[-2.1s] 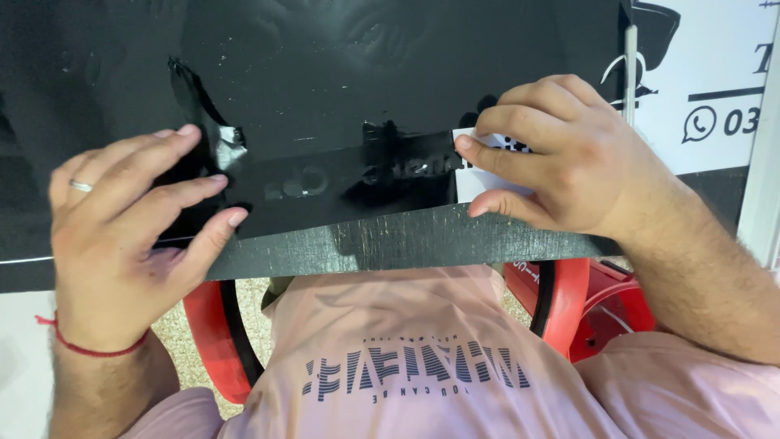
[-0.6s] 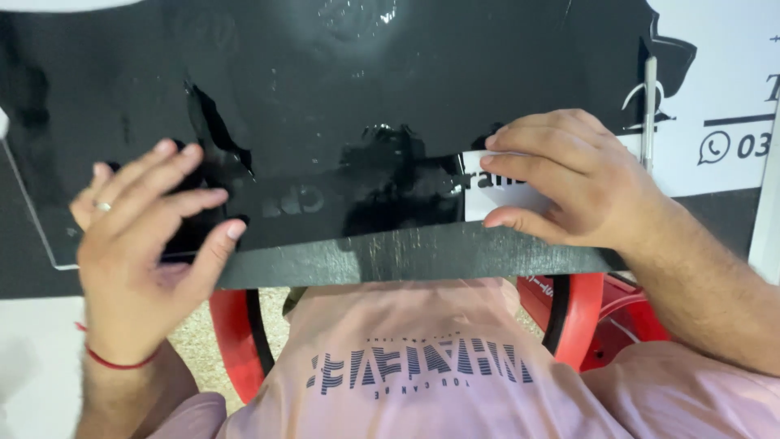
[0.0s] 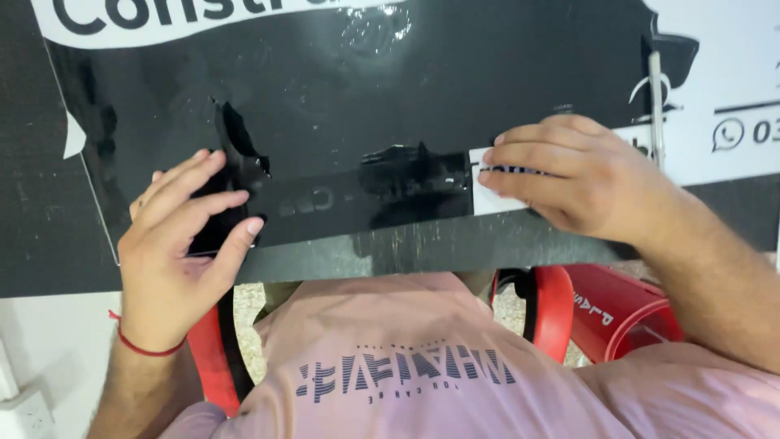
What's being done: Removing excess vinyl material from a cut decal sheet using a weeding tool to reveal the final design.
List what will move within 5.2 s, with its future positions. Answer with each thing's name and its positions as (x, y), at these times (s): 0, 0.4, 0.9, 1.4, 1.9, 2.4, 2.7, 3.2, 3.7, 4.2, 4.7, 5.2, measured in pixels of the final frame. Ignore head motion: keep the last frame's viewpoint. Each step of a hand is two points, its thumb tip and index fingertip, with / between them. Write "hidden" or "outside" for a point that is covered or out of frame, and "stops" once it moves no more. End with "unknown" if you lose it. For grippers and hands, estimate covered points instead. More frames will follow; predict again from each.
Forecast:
black vinyl decal sheet with white backing: (396, 104) (382, 115) (383, 113) (387, 113) (390, 112) (391, 114) (391, 115) (386, 121) (376, 123) (367, 121) (367, 127) (373, 125)
strip of excess black vinyl: (327, 199) (306, 203) (295, 207) (274, 210) (281, 247) (347, 218) (361, 206) (326, 203) (300, 204) (272, 212) (288, 237) (261, 236)
left hand: (253, 218)/(242, 200) (229, 214)/(219, 195) (205, 211)/(196, 191) (182, 217)/(164, 201) (166, 260)/(164, 217) (336, 271)/(360, 206) (341, 260)/(358, 197) (293, 255)/(334, 209) (248, 256)/(291, 212) (214, 266)/(256, 218) (241, 297)/(274, 261) (209, 281)/(242, 249)
right hand: (505, 194)/(490, 183) (477, 199)/(482, 195) (461, 199)/(464, 191) (466, 199)/(457, 194) (465, 196)/(445, 194) (463, 196)/(436, 190) (463, 194)/(435, 190) (458, 201)/(422, 195) (433, 197)/(403, 194) (399, 198)/(397, 202) (378, 212)/(370, 183) (392, 211)/(366, 166)

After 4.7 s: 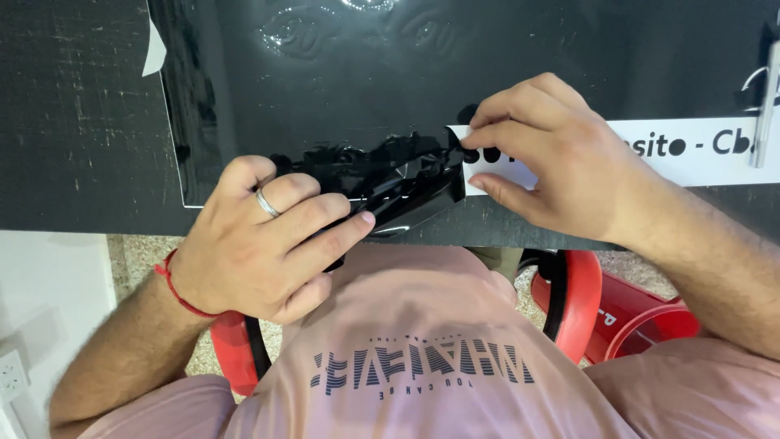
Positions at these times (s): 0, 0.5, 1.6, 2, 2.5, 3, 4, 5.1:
black vinyl decal sheet with white backing: (478, 80) (477, 80) (466, 79) (470, 78) (463, 70) (460, 70) (457, 75) (477, 82)
strip of excess black vinyl: (384, 193) (353, 189) (293, 186) (264, 173) (277, 227) (218, 179) (272, 178) (302, 170)
left hand: (330, 253)/(364, 217) (298, 233)/(330, 202) (203, 219)/(249, 193) (166, 210)/(197, 179) (181, 282)/(235, 249) (99, 192)/(159, 168) (323, 255)/(255, 146) (350, 174)/(283, 133)
right hand: (472, 177)/(468, 144) (479, 178)/(461, 126) (488, 171)/(436, 145) (480, 176)/(421, 139) (426, 190)/(400, 155) (428, 189)/(395, 123) (397, 190)/(405, 168) (412, 181)/(410, 174)

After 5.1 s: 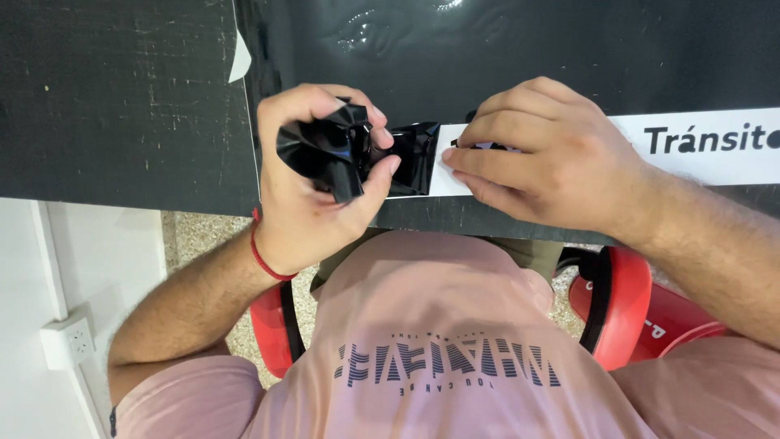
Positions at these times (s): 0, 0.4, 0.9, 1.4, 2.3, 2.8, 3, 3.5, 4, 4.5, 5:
black vinyl decal sheet with white backing: (524, 67) (518, 72) (515, 77) (522, 78) (514, 80) (508, 79) (507, 77) (498, 73) (487, 72) (479, 67) (480, 66)
strip of excess black vinyl: (347, 152) (358, 161) (388, 172) (410, 157) (414, 156) (401, 154) (387, 158) (343, 161) (322, 164) (309, 163) (321, 159)
left hand: (392, 159)/(332, 116) (381, 156)/(346, 122) (389, 183)/(386, 133) (410, 163)/(417, 116) (375, 173)/(420, 112) (368, 171)/(400, 110) (363, 167)/(387, 111) (360, 168)/(333, 114) (308, 167)/(306, 122) (309, 153)/(292, 123) (281, 172)/(303, 117)
right hand: (451, 168)/(450, 162) (445, 161)/(447, 161) (463, 164)/(447, 160) (467, 159)/(450, 158) (444, 156)/(461, 162) (448, 161)/(446, 157) (447, 158)/(443, 162) (445, 165)/(432, 158) (418, 175)/(418, 155) (402, 170)/(389, 140) (401, 172)/(407, 152)

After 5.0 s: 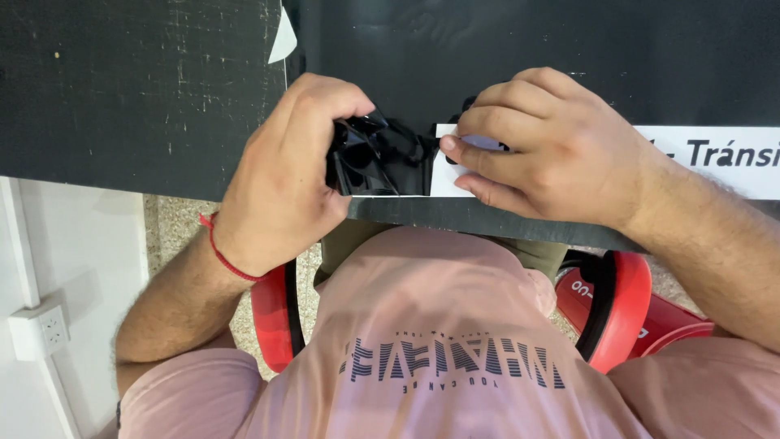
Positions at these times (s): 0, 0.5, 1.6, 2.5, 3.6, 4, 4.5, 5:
black vinyl decal sheet with white backing: (548, 71) (551, 73) (535, 72) (532, 69) (526, 70) (529, 70) (533, 72) (538, 72)
strip of excess black vinyl: (372, 156) (348, 155) (320, 155) (281, 167) (286, 168) (291, 184) (299, 196) (289, 181)
left hand: (324, 167)/(363, 111) (328, 144)/(334, 112) (320, 141)/(301, 111) (283, 158)/(255, 132) (291, 171)/(249, 130) (293, 177)/(255, 156) (299, 191)/(262, 172) (288, 177)/(248, 151)
right hand: (451, 174)/(457, 153) (450, 186)/(449, 159) (441, 200)/(412, 143) (409, 186)/(429, 149) (409, 180)/(417, 163) (405, 180)/(391, 148) stops

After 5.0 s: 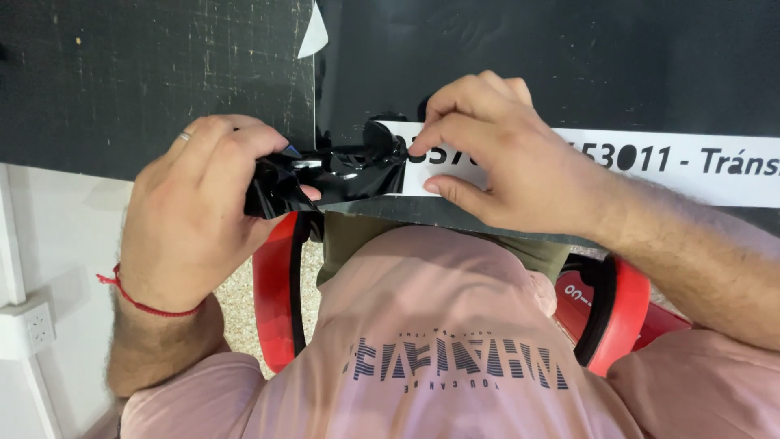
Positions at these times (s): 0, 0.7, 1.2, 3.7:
black vinyl decal sheet with white backing: (563, 76) (560, 77) (551, 71) (562, 99)
strip of excess black vinyl: (311, 177) (276, 166) (257, 159) (32, 68)
left hand: (309, 173)/(273, 145) (275, 179)/(232, 132) (236, 180)/(198, 121) (7, 85)/(0, 41)
right hand: (429, 182)/(416, 150) (429, 178)/(408, 151) (431, 172)/(384, 137) (423, 210)/(354, 146)

